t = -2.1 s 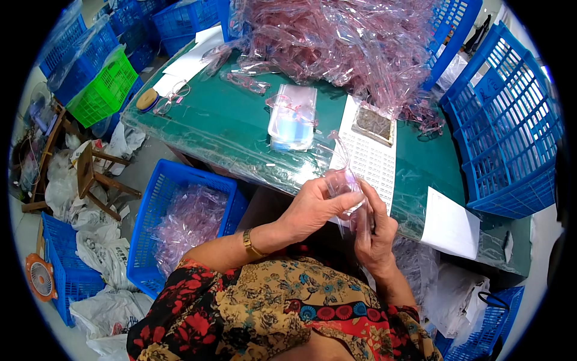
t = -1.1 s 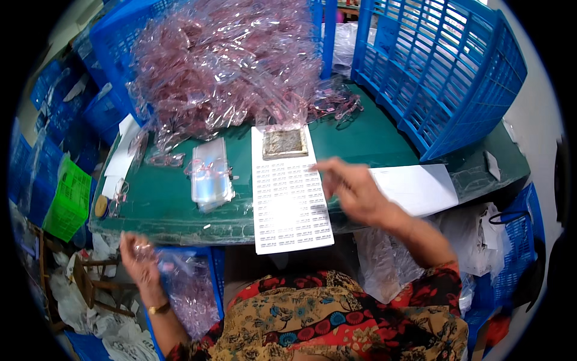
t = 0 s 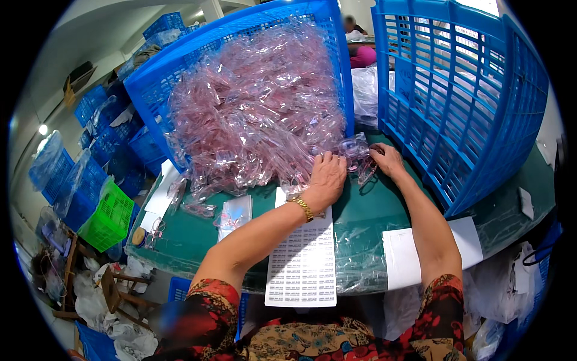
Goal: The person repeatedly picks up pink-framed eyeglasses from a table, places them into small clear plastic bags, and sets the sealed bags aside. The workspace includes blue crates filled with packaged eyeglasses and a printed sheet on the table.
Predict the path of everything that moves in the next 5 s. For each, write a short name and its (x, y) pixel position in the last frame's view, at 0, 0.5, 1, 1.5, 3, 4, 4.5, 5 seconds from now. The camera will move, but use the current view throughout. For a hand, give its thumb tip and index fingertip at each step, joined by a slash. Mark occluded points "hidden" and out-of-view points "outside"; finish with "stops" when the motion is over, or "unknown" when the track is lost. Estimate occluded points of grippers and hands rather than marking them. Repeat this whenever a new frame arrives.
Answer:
pink-framed eyeglasses: hidden (353, 174) (352, 151) (261, 235) (262, 276) (263, 274) stops
small dark flat hand tool: (378, 149) (383, 163) (390, 163) hidden (282, 270) (283, 273) stops
left hand: (341, 176)/(342, 162) (343, 176)/(344, 167) (350, 143)/(351, 142) (262, 217)/(281, 227) (275, 263)/(284, 279) stops
right hand: (371, 151)/(374, 147) (374, 164)/(373, 172) (381, 161)/(376, 168) (375, 167)/(376, 182) (264, 279)/(277, 275) (264, 281)/(280, 272) (264, 281)/(283, 274) (270, 280)/(285, 272)

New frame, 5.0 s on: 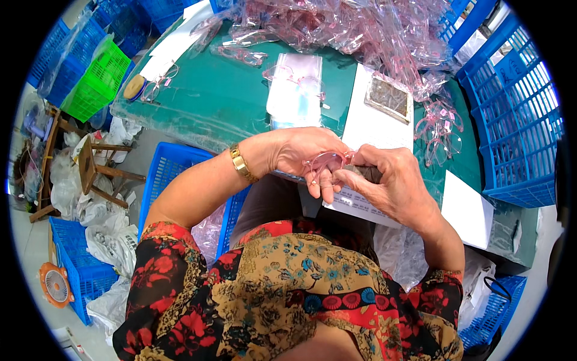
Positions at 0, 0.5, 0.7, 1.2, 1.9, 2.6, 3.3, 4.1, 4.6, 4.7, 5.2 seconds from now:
pink-framed eyeglasses: (332, 162) (334, 160) (341, 158) (338, 159) (347, 139) (346, 139) (337, 144) (341, 144) (344, 145) (344, 145) (342, 160)
small dark flat hand tool: (364, 172) (370, 162) (389, 155) (386, 154) (400, 137) (398, 138) (369, 155) (387, 147) (386, 150) (385, 150) hidden
left hand: (351, 150)/(344, 179) (349, 147)/(346, 175) (349, 144)/(350, 174) (345, 141)/(348, 174) (315, 120)/(336, 128) (318, 137)/(332, 128) (326, 147)/(336, 138) (331, 148)/(335, 140) (336, 147)/(328, 142) (335, 148)/(328, 142) (327, 154)/(327, 143)
right hand: (343, 176)/(358, 169) (349, 169)/(373, 158) (361, 160)/(384, 146) (366, 152)/(365, 148) (383, 134)/(375, 140) (379, 133)/(374, 138) (354, 147)/(367, 150) (368, 144)/(383, 140) (375, 155)/(379, 143) (374, 156)/(378, 143) (371, 160)/(364, 158)

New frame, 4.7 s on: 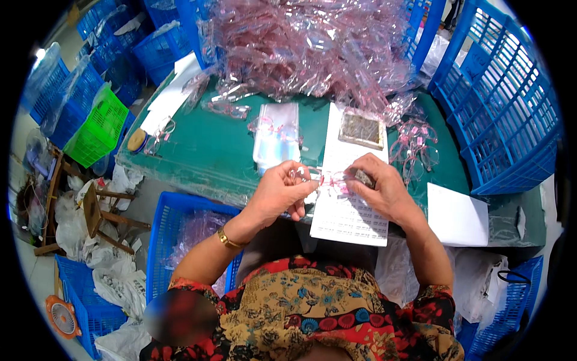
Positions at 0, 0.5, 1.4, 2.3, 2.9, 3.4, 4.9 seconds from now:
pink-framed eyeglasses: (325, 180) (324, 193) (328, 179) (333, 178) (345, 165) (343, 200) (341, 197)
small clear plastic bag: hidden hidden hidden (271, 149) (269, 170) (288, 154) (315, 165)
small dark flat hand tool: (362, 178) hidden hidden hidden (382, 167) (381, 223) (369, 224)
left hand: (316, 184)/(310, 180) (310, 190)/(309, 180) (267, 137)/(246, 146) (258, 141)/(248, 155) (249, 152)/(264, 161) (273, 151)/(290, 154) (313, 179)/(321, 192)
right hand: (353, 185)/(355, 173) (349, 189)/(344, 188) (356, 179)/(351, 182) (360, 179)/(357, 182) (369, 174)/(366, 177) (363, 217)/(366, 212) (349, 214)/(366, 187)

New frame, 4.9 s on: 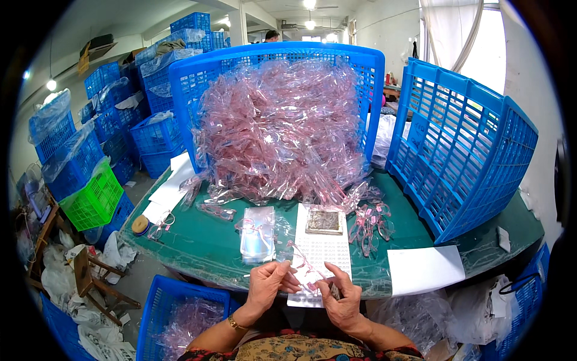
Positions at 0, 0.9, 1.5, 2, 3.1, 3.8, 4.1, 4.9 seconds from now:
pink-framed eyeglasses: (309, 273) (293, 283) (306, 291) (297, 280) (175, 291) hidden hidden hidden
small clear plastic bag: (287, 253) (280, 265) (298, 282) (291, 274) (175, 291) hidden hidden hidden
small dark flat hand tool: (334, 291) (327, 305) (326, 298) (339, 294) (322, 306) hidden hidden (389, 237)
left hand: (285, 263)/(294, 273) (285, 262)/(297, 261) (309, 285)/(315, 283) (263, 252)/(275, 243) (162, 266)/(171, 274) (278, 350)/(286, 338) (276, 349)/(282, 335) (289, 255)/(293, 251)
right hand: (317, 286)/(327, 263) (307, 305)/(313, 279) (313, 297)/(317, 270) (326, 289)/(316, 272) (304, 304)/(295, 291) (313, 298)/(304, 291) (315, 300)/(305, 294) (379, 233)/(381, 230)

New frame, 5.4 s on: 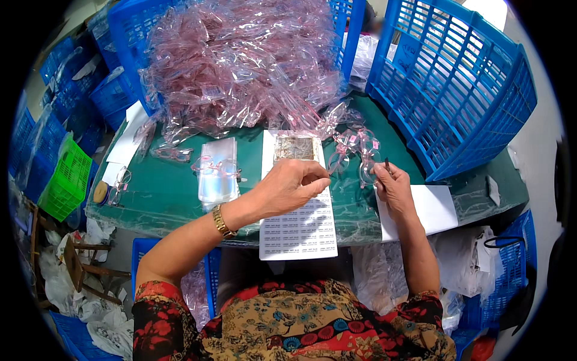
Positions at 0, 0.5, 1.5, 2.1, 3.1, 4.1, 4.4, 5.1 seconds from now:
pink-framed eyeglasses: (366, 167) (282, 207) (278, 219) (278, 222) (267, 224) (268, 224) (268, 220) (273, 215)
small dark flat hand tool: (388, 166) (318, 230) hidden hidden (290, 219) (290, 221) (291, 221) (308, 197)
left hand: (327, 182)/(325, 178) (262, 207)/(279, 199) (255, 222)/(265, 230) (253, 217)/(272, 231) (250, 212)/(270, 226) (251, 213)/(270, 226) (262, 225)/(272, 225) (247, 223)/(258, 221)
right hand: (376, 166)/(372, 173) (298, 233)/(296, 234) (295, 165)/(306, 168) (284, 169)/(301, 167) (272, 231)/(290, 224) (273, 229)/(292, 225) (272, 230)/(291, 223) (290, 202)/(295, 203)

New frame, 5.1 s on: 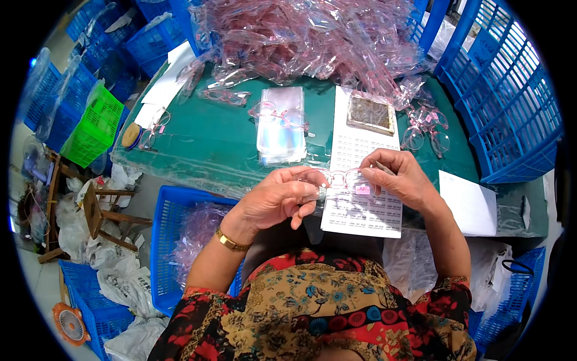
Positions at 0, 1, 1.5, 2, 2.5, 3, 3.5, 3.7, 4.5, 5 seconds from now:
pink-framed eyeglasses: (341, 180) (330, 186) (329, 187) (329, 188) (331, 184) (338, 186) (353, 160) stops
small dark flat hand tool: (383, 169) (355, 193) (358, 193) (356, 193) (364, 180) (381, 174) (395, 158) (396, 160) (386, 169) (390, 168)
small clear plastic bag: hidden hidden hidden hidden hidden hidden hidden (280, 127) (276, 126) (268, 129)
left hand: (314, 186)/(325, 185) (309, 169)/(331, 186) (311, 171)/(332, 186) (312, 173)/(331, 187) (318, 192)/(330, 186) (312, 191)/(322, 187) (256, 125)/(255, 136) (266, 118)/(243, 136) (259, 122)/(249, 137) (246, 120)/(238, 143)
right hand: (365, 170)/(366, 172) (342, 193)/(359, 191) (335, 195)/(352, 193) (337, 194)/(354, 192) (346, 185)/(366, 176) (360, 181)/(356, 181) (379, 163)/(376, 169) (380, 161)/(378, 168) (372, 170)/(380, 171) (376, 168)/(378, 168)

